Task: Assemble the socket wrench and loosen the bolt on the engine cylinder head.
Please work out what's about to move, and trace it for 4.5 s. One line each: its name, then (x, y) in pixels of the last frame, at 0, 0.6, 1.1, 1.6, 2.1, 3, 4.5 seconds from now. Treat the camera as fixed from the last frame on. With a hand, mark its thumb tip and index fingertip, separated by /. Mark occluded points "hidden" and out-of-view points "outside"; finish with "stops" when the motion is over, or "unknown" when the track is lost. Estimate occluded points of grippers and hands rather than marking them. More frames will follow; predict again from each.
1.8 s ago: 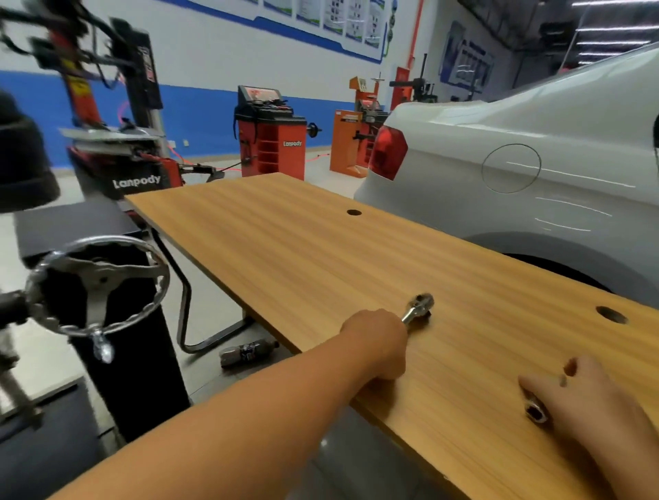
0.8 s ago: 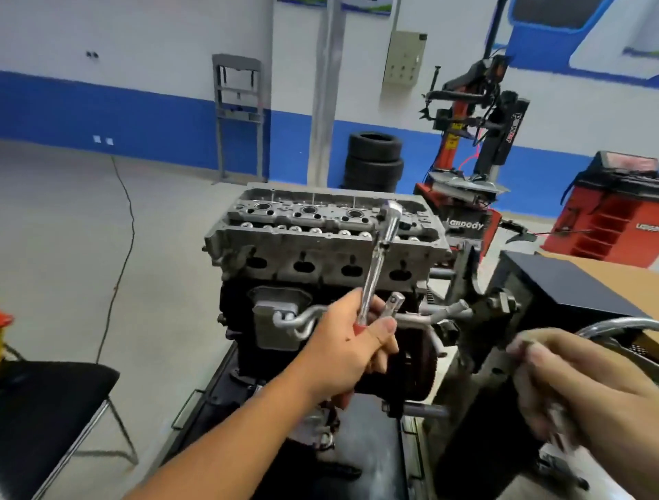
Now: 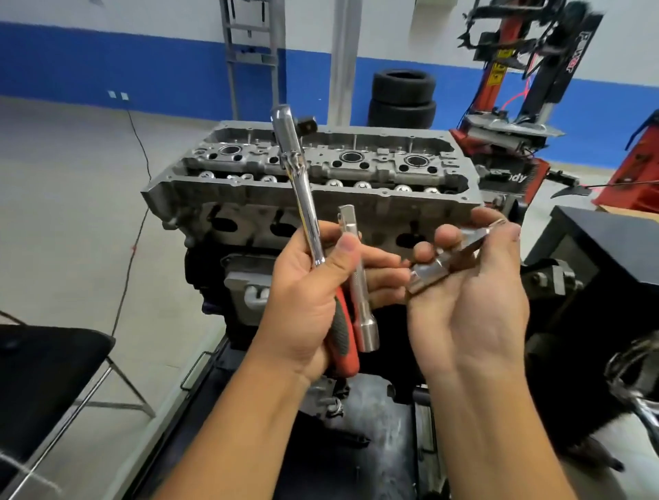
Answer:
ratchet wrench with red and black handle: (314, 245) (334, 252) (396, 339) (395, 341) (406, 309) (379, 402) outside
chrome socket extension bar: (357, 280) (441, 250) (486, 269) (481, 277) (467, 285) (450, 323) outside
long metal bit socket: (455, 255) (469, 274) (506, 293) (494, 303) (460, 332) (546, 336) outside
left hand: (357, 233)/(349, 234) (374, 255)/(373, 225) (373, 270)/(416, 329) (372, 267)/(417, 325) (380, 276)/(412, 323) (389, 298)/(387, 329) outside
right hand: (500, 221)/(465, 218) (430, 261)/(411, 292) (452, 255)/(462, 265) (459, 266)/(465, 285) (443, 272)/(446, 293) (617, 286)/(595, 333) outside

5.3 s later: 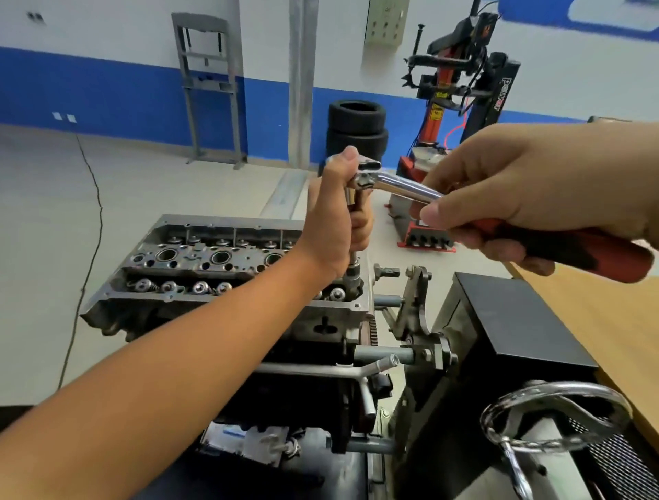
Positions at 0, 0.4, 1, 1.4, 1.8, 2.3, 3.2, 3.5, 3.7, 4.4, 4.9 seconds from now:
ratchet wrench with red and black handle: (479, 219) (490, 204) (505, 216) (482, 231) (457, 223) (449, 184) (512, 169) (459, 152) (415, 134) (513, 227) (471, 163)
chrome socket extension bar: (356, 216) (360, 204) (370, 197) (362, 205) (357, 205) (337, 194) (372, 197) (380, 198) (350, 191) (351, 187) (351, 183)
long metal bit socket: (352, 273) (352, 270) (357, 262) (353, 265) (342, 267) (329, 263) hidden hidden hidden hidden hidden
left hand: (360, 153)/(357, 207) (371, 134)/(359, 197) (392, 128)/(378, 185) (386, 132)/(382, 193) (380, 130)/(376, 185) (347, 125)/(352, 186) (402, 118)/(384, 178) (416, 182)/(414, 196) (385, 167)/(371, 202) (388, 170)/(417, 183) (355, 176)/(379, 199)
right hand: (417, 226)/(442, 239) (430, 207)/(458, 224) (448, 204)/(477, 229) (425, 224)/(442, 239) (390, 266)/(452, 238) (421, 204)/(466, 207) (524, 163)/(569, 191) (482, 150)/(482, 159) (438, 133)/(434, 130) (386, 152)/(394, 145) (363, 131)/(336, 141)

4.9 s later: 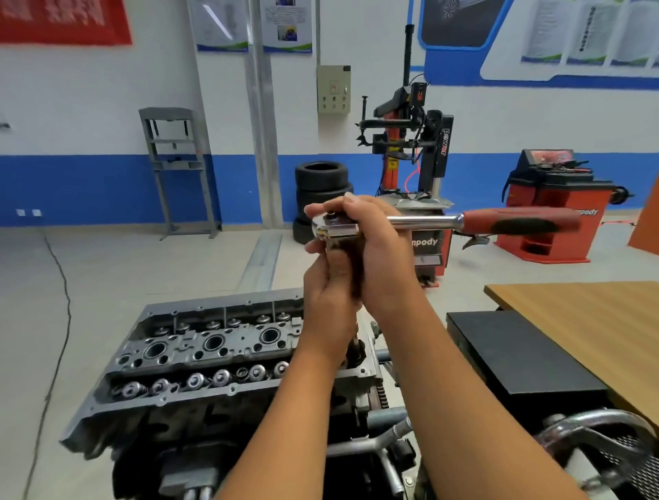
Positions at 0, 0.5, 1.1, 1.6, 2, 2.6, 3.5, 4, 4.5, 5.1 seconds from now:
ratchet wrench with red and black handle: (445, 222) (473, 242) (481, 254) (456, 227) (411, 210) (454, 222) (422, 211) (423, 213) (402, 205) (470, 236)
chrome socket extension bar: (340, 253) (353, 253) (359, 266) (349, 273) (346, 269) (345, 273) (356, 276) (356, 272) (345, 276) (352, 271)
long metal bit socket: hidden hidden hidden (351, 340) (349, 333) (348, 318) (356, 323) (356, 320) (349, 322) (353, 317)
left hand: (342, 245)/(367, 262) (361, 254)/(379, 261) (364, 279)/(377, 279) (351, 303)/(355, 286) (359, 295)/(360, 301) (356, 299)/(367, 308) (361, 313)/(368, 305) (360, 315)/(370, 302) (360, 316)/(364, 308) (362, 312)/(360, 302)
right hand: (344, 207)/(320, 218) (365, 208)/(344, 221) (363, 207)/(347, 214) (346, 197)/(335, 220) (335, 210)/(326, 220) (337, 212)/(327, 224) (357, 204)/(335, 219) (357, 199)/(334, 214) (342, 193)/(314, 223) (345, 203)/(329, 214)

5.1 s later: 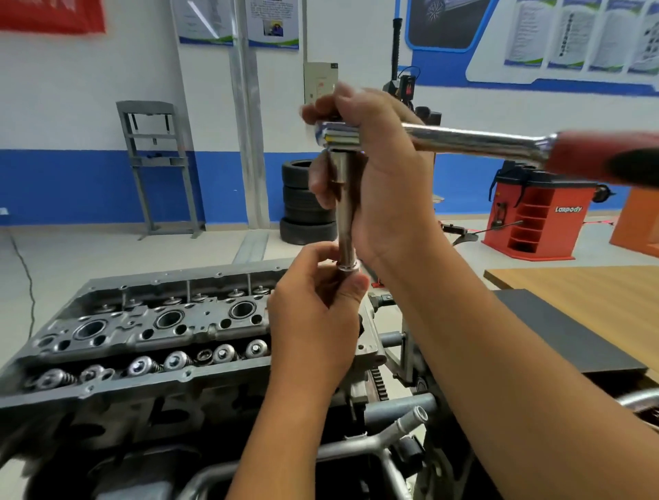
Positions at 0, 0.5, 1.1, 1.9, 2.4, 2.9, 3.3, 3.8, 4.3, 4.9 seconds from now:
ratchet wrench with red and black handle: (510, 146) (501, 141) (464, 121) (507, 157) (512, 160) (512, 141) (511, 144) (476, 116) (472, 122) (418, 110)
chrome socket extension bar: (346, 211) (346, 209) (350, 210) (360, 207) (362, 207) (362, 206) (358, 203) (335, 205) (336, 203) (343, 219)
left hand: (358, 274)/(356, 257) (362, 266)/(368, 258) (361, 271)/(370, 256) (370, 269)/(367, 257) (372, 264)/(378, 251) (373, 258)/(381, 253) (366, 260)/(359, 252) (361, 253)/(372, 244) (354, 251)/(370, 253) (356, 266)/(376, 268)
right hand: (338, 104)/(315, 122) (338, 107)/(323, 128) (349, 107)/(325, 124) (361, 100)/(340, 128) (373, 96)/(353, 121) (378, 99)/(353, 120) (377, 94)/(339, 120) (333, 94)/(300, 123) (336, 93)/(306, 118) (350, 86)/(313, 120)

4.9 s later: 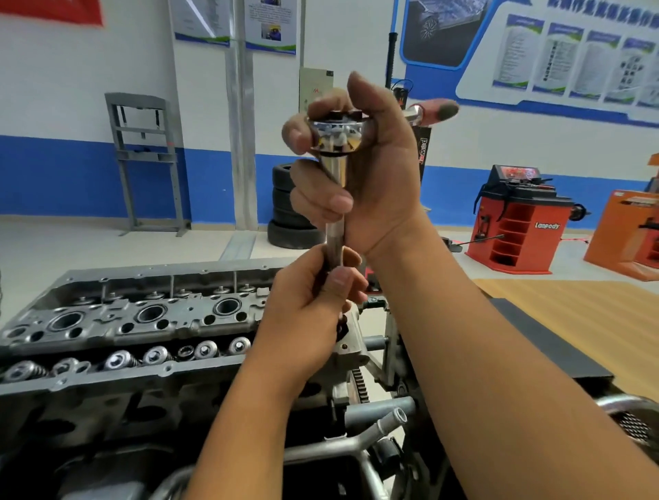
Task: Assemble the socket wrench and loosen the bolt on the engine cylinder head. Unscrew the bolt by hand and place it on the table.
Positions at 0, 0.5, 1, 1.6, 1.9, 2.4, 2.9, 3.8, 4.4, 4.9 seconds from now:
ratchet wrench with red and black handle: (410, 115) (445, 131) (444, 132) (495, 146) (437, 130) (462, 83) (504, 271) (499, 323) stops
chrome socket extension bar: (334, 219) (347, 215) (345, 213) (343, 205) (341, 203) (360, 202) (333, 204) (325, 199) (338, 199) (329, 196)
long metal bit socket: hidden (341, 275) (342, 275) (339, 272) hidden hidden hidden (337, 298) (335, 288) (335, 280)
left hand: (344, 266)/(363, 269) (343, 271)/(360, 268) (338, 280)/(358, 264) (339, 276)/(354, 258) (344, 250)/(359, 246) (353, 253)/(371, 247) (336, 255)/(348, 253) (333, 250)/(353, 243) (349, 275)/(364, 259) (347, 283)/(354, 269)
right hand: (346, 90)/(309, 120) (375, 96)/(334, 122) (368, 93)/(328, 121) (364, 95)/(322, 118) (353, 97)/(317, 114) (423, 43)/(398, 43) (496, 300)/(508, 305) (444, 255)/(459, 274) (337, 180)/(312, 192) (331, 195)/(317, 210)

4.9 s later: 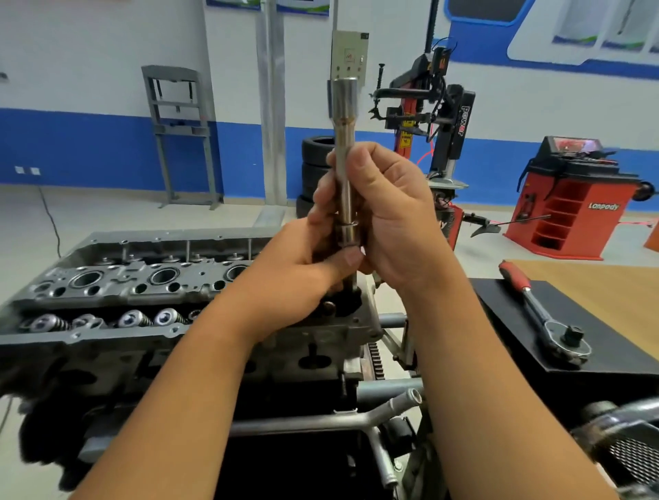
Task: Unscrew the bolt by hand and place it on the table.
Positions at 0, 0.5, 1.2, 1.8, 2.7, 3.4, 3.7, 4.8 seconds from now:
chrome socket extension bar: (344, 152) (361, 154) (345, 148) (377, 151) (351, 153) (354, 150) (348, 149) (375, 150)
long metal bit socket: (349, 247) (352, 243) hidden hidden (349, 233) hidden hidden hidden
left hand: (362, 251)/(371, 237) (366, 269)/(377, 239) (334, 257)/(368, 227) (362, 233)/(385, 208) (359, 244)/(360, 227) (360, 240)/(367, 226) (361, 243)/(362, 228) (356, 239)/(367, 230)
right hand: (347, 151)/(330, 168) (365, 148)/(343, 166) (350, 149)/(328, 165) (359, 171)/(356, 189) (357, 188)/(337, 205) (343, 206)/(348, 210) (346, 204)/(340, 208) (348, 206)/(351, 211)

